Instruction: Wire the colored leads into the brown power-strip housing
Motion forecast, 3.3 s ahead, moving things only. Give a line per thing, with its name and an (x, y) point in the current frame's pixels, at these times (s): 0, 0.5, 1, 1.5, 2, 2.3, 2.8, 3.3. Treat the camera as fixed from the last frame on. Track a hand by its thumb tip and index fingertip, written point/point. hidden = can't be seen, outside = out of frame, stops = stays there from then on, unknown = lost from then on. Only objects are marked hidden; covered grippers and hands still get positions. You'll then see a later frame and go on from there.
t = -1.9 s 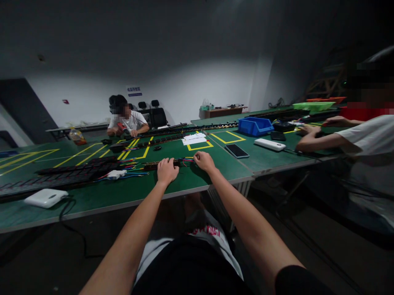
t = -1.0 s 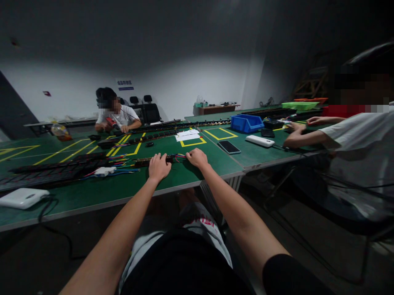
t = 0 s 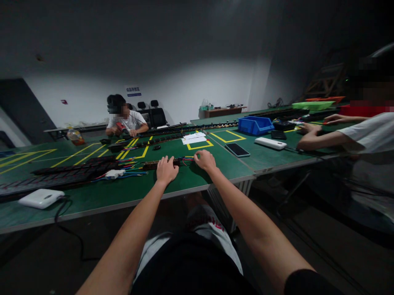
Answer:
right hand: (195, 155)/(196, 156) (196, 155)/(196, 155) (196, 154)/(196, 156) (198, 147)/(196, 152) (201, 146)/(197, 153) (196, 149)/(194, 158) stops

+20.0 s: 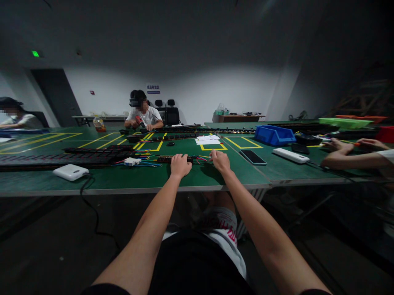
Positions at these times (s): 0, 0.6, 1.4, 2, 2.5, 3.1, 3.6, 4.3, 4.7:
right hand: (213, 149)/(209, 156) (213, 150)/(209, 156) (207, 154)/(210, 156) (203, 159)/(209, 156) (206, 158)/(211, 156) (211, 151)/(210, 159) (210, 154)/(210, 158) (210, 157)/(209, 157) (208, 157)/(208, 156)

